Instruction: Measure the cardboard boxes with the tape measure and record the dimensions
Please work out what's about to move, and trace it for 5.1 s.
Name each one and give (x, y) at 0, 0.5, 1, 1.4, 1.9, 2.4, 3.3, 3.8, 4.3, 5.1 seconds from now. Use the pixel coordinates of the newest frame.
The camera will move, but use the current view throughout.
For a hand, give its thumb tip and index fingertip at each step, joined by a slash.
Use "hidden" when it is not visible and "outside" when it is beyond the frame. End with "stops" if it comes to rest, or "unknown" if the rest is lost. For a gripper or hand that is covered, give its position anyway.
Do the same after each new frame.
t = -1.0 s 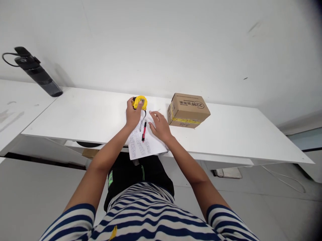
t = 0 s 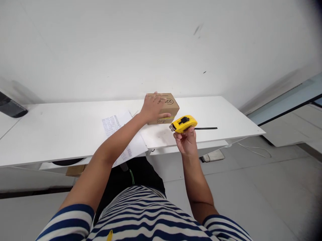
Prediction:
yellow tape measure: (184, 124) (194, 119) (186, 122) (199, 120) (192, 119) (195, 118) (160, 135) (161, 133) (177, 140) (200, 133)
cardboard box with yellow tape: (163, 108) (163, 124) (162, 123) (162, 123) (162, 123) (162, 123) (162, 123) (162, 123) (163, 119) (160, 122)
left hand: (169, 115)/(167, 101) (161, 131)/(161, 121) (167, 121)/(156, 127) (141, 111)/(137, 114) (151, 114)/(144, 121) (146, 111)/(140, 117) (162, 105)/(157, 110) (162, 101)/(160, 106) (176, 122)/(170, 123) (143, 124)/(142, 118)
right hand: (192, 126)/(181, 125) (198, 121)/(194, 118) (190, 129)/(190, 116) (199, 122)/(204, 116) (190, 121)/(196, 111) (194, 121)/(199, 114) (152, 134)/(159, 127) (152, 134)/(162, 126) (166, 140)/(179, 137) (195, 131)/(203, 132)

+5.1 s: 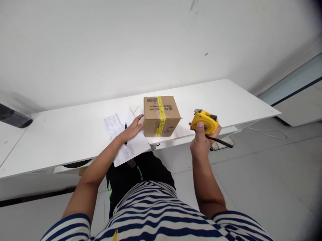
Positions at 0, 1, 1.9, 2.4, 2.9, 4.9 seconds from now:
yellow tape measure: (204, 123) (181, 132) (169, 124) (168, 126) (168, 126) (171, 136)
cardboard box with yellow tape: (161, 116) (161, 109) stops
left hand: (143, 120)/(143, 113) (171, 85)/(159, 91) (169, 97)/(159, 98) (170, 98)/(160, 99) (170, 97)/(161, 100) (166, 108)/(162, 111)
right hand: (199, 121)/(209, 121) (168, 133)/(191, 127) (156, 125)/(170, 114) (154, 127)/(168, 117) (154, 127)/(168, 117) unknown

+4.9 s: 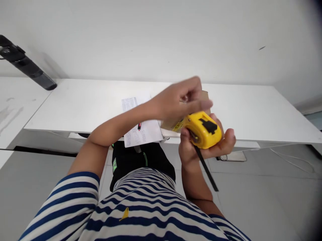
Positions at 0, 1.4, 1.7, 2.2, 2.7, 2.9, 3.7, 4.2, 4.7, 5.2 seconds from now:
yellow tape measure: (203, 130) (135, 96) stops
red and black pen: (139, 126) (163, 114) (155, 119) (160, 116) (157, 111) stops
left hand: (211, 96)/(198, 100) (131, 86)/(135, 91) (132, 87)/(135, 90) (132, 87)/(135, 89) (132, 88)/(136, 89) (132, 88)/(136, 88) (133, 89)/(138, 89) stops

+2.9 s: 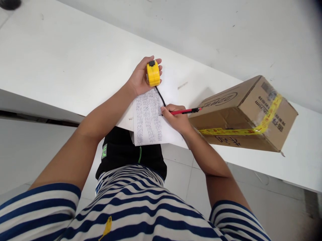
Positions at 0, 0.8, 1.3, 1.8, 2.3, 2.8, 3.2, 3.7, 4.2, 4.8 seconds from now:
yellow tape measure: (153, 74) (154, 74) (156, 75) (156, 75) (155, 76) (141, 68) (194, 77) (299, 159) outside outside
red and black pen: (182, 112) (183, 112) (183, 111) (183, 112) (182, 111) (157, 102) (158, 101) (160, 99) (163, 96) (163, 96)
left hand: (154, 55)/(159, 59) (154, 57)/(160, 60) (157, 58)/(162, 58) (158, 58)/(163, 59) (158, 59)/(161, 62) (145, 48)/(142, 49) outside/(233, 12) outside/(280, 114) (265, 83)/(229, 88) outside/(304, 44)
right hand: (160, 106)/(166, 117) (160, 106)/(167, 117) (162, 105)/(167, 117) (162, 105)/(168, 117) (162, 106)/(171, 117) (170, 99)/(166, 89) (154, 114)/(186, 89) (279, 172)/(317, 155) outside outside

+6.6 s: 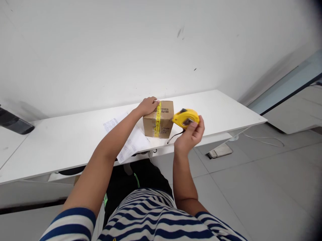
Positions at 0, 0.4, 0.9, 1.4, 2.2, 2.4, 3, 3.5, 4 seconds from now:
yellow tape measure: (186, 118) (191, 128) (180, 121) (169, 126) (175, 100) (175, 99) (186, 109) (130, 166) (104, 132)
cardboard box with yellow tape: (158, 119) (152, 116) (157, 117) stops
left hand: (159, 101)/(158, 103) (134, 108)/(137, 112) (147, 117)/(149, 125) (162, 130)/(155, 139) (145, 117)/(141, 125) (150, 117)/(144, 125) (138, 123)/(135, 133) (118, 165)/(129, 170) (105, 127)/(101, 131)
right hand: (194, 123)/(196, 116) (203, 127)/(188, 125) (182, 120)/(183, 116) (161, 133)/(177, 119) (172, 104)/(181, 93) (170, 105)/(179, 94) (170, 119)/(195, 101) (124, 173)/(124, 162) (127, 130)/(123, 125)

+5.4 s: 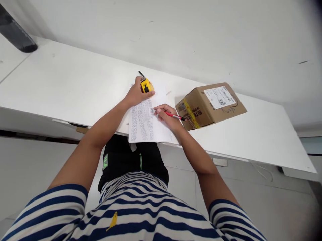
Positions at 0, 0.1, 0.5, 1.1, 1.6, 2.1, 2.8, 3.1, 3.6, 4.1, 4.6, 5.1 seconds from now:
yellow tape measure: (146, 86) (147, 86) (149, 87) (148, 86) (147, 87) (147, 87) (148, 87) (148, 87) (141, 85) (147, 86) (182, 109) (268, 130)
red and black pen: (172, 114) (170, 115) (166, 117) (166, 117) (167, 116) (167, 116) (170, 117) (169, 116) (155, 117) (145, 112) stops
left hand: (153, 94)/(146, 82) (153, 94)/(146, 82) (152, 95)/(146, 82) (153, 95)/(148, 81) (153, 96)/(148, 81) (153, 96)/(147, 81) (153, 96)/(148, 81) (153, 96)/(148, 82) (147, 91)/(135, 77) (153, 94)/(141, 79) (219, 84)/(204, 97) (270, 106)/(230, 106)

